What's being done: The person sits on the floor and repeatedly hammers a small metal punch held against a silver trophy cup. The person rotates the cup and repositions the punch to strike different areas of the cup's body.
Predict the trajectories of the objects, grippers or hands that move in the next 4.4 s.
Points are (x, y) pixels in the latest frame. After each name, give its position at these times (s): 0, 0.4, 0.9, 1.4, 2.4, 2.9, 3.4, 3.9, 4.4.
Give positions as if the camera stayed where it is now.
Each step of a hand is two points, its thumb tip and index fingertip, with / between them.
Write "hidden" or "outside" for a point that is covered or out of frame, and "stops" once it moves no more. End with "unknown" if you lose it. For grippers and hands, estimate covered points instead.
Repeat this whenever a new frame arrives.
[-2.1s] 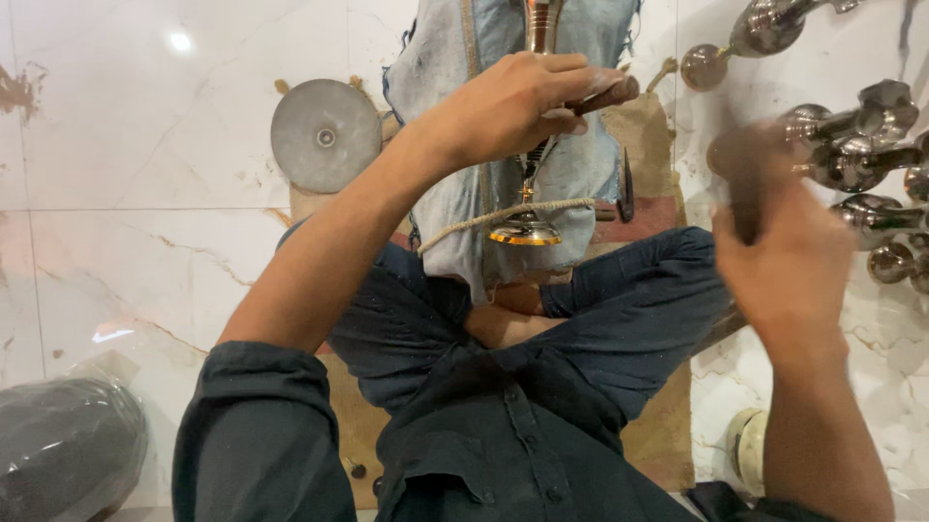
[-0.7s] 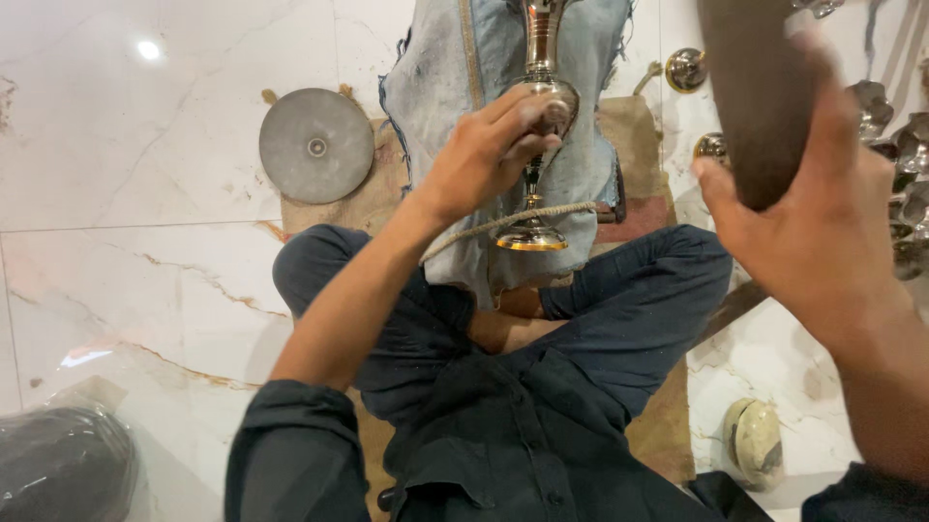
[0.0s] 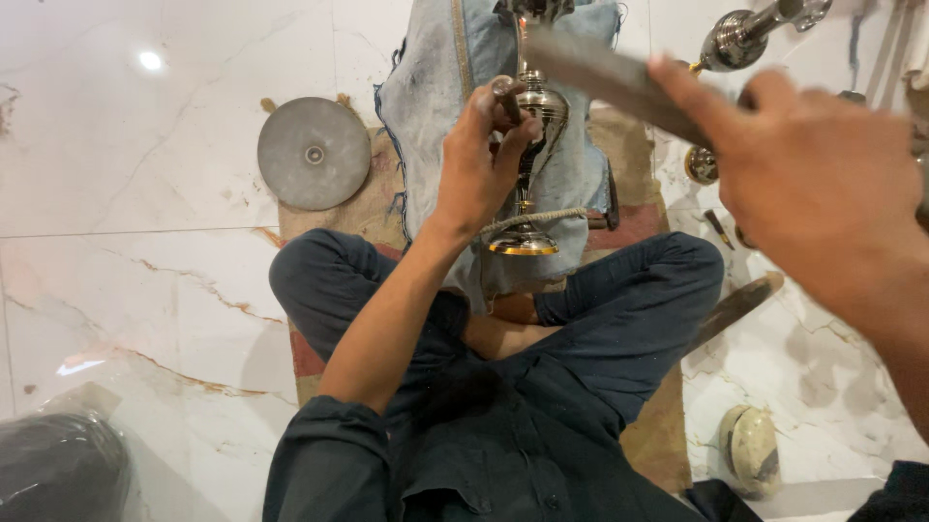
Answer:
small metal punch: (508, 101) (505, 141) (554, 120) (401, 92) (487, 173) (598, 64) (605, 111) (606, 146) (607, 103)
dark wooden mallet stick: (668, 109) (648, 126) (777, 126) (685, 244) (585, 241) (612, 205) (652, 200) (654, 245) (700, 186)
left hand: (534, 122)/(519, 84) (534, 135)/(519, 114) (555, 145)/(561, 112) (438, 97)/(395, 62) (520, 185)/(499, 157) (573, 103)/(614, 44) (572, 130)/(611, 105) (566, 155)/(600, 146) (576, 117)/(612, 100)
right hand: (714, 155)/(668, 67) (703, 153)/(603, 71) (708, 187)/(738, 106) (611, 278)/(653, 248) (536, 271)/(569, 230) (580, 248)/(628, 186) (627, 222)/(677, 188) (595, 260)/(667, 221) (649, 224)/(722, 170)

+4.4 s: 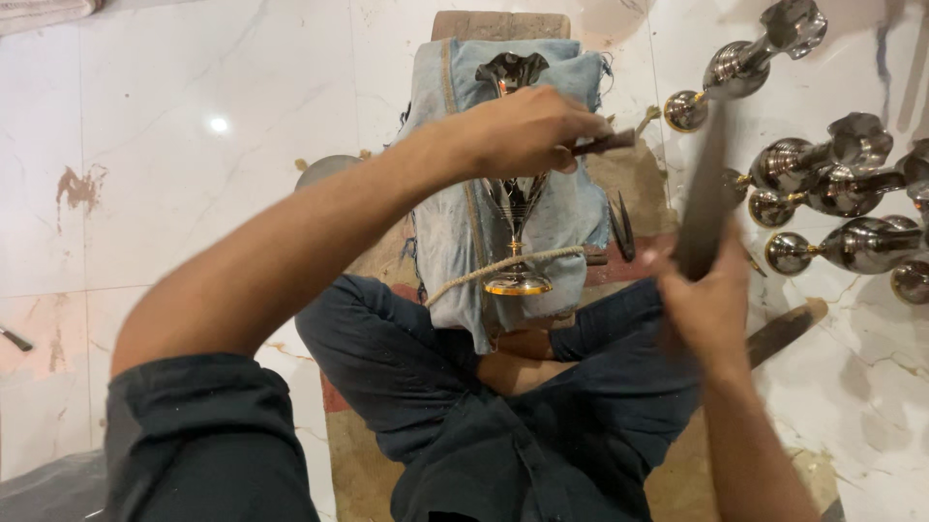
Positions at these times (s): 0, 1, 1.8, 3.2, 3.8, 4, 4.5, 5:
small metal punch: (598, 145) (512, 103) (600, 191) (510, 146) (592, 140) (594, 160) (594, 183) (534, 142)
dark wooden mallet stick: (703, 218) (744, 147) (664, 274) (653, 131) (801, 197) (731, 211) (676, 242) (756, 152)
left hand: (569, 160)/(603, 141) (540, 126)/(543, 99) (565, 195)/(595, 190) (531, 159)/(514, 131) (569, 173)/(602, 123) (572, 184)/(614, 143) (565, 200)/(599, 171) (545, 172)/(547, 124)
right hand: (654, 257)/(725, 201) (696, 201)/(753, 95) (609, 289)/(681, 253) (715, 198)/(665, 88) (721, 206)/(833, 148) (668, 244)/(757, 174) (655, 274)/(730, 234) (711, 200)/(747, 97)

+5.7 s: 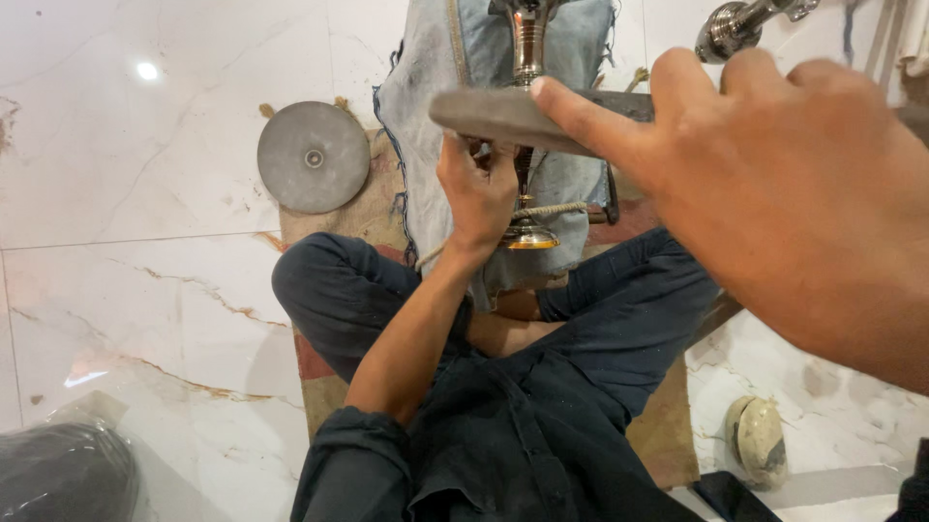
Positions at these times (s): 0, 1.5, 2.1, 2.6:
small metal punch: (480, 149) (580, 111) (548, 111) (483, 146)
dark wooden mallet stick: (624, 125) (691, 181) (695, 149) (618, 123)
left hand: (501, 130)/(481, 118) (563, 138)/(598, 90) (554, 137)/(566, 86) (520, 137)/(501, 121)
right hand: (655, 157)/(542, 69) (673, 224)/(736, 174) (719, 181)/(757, 107) (635, 137)/(592, 32)

